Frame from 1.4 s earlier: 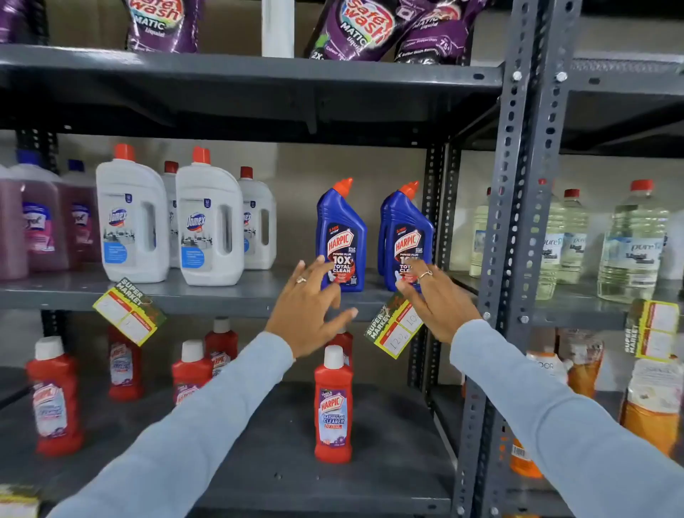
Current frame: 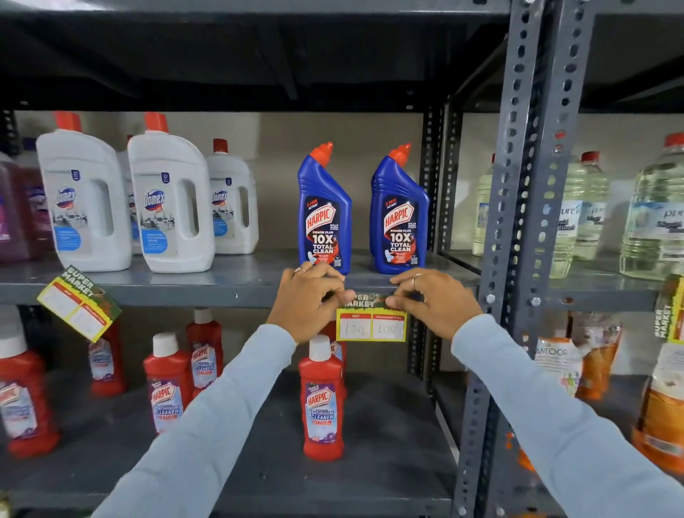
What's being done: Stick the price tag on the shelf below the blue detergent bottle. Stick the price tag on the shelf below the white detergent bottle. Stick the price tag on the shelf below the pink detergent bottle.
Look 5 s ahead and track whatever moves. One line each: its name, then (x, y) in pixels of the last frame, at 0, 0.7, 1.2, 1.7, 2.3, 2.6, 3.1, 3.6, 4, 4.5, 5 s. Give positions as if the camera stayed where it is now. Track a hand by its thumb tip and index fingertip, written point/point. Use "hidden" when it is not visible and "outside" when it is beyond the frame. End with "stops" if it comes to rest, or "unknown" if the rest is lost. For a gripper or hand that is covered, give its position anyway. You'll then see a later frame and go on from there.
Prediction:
yellow supermarket price tag: (78, 303) (78, 303) (78, 303) (78, 303) (76, 341) (97, 329) (98, 312) stops
left hand: (354, 291)/(345, 288) (355, 295)/(334, 280) (302, 294)/(304, 268) (65, 291)/(86, 267) (54, 320)/(56, 323) (70, 317)/(69, 319) (75, 289)/(69, 296) (44, 293)/(5, 304) outside outside outside
right hand: (386, 300)/(391, 300) (362, 285)/(406, 274) (418, 290)/(408, 266) (106, 309)/(139, 313) (102, 324)/(98, 327) (108, 311)/(130, 311) (102, 288)/(131, 294) (130, 292)/(125, 286) outside outside outside

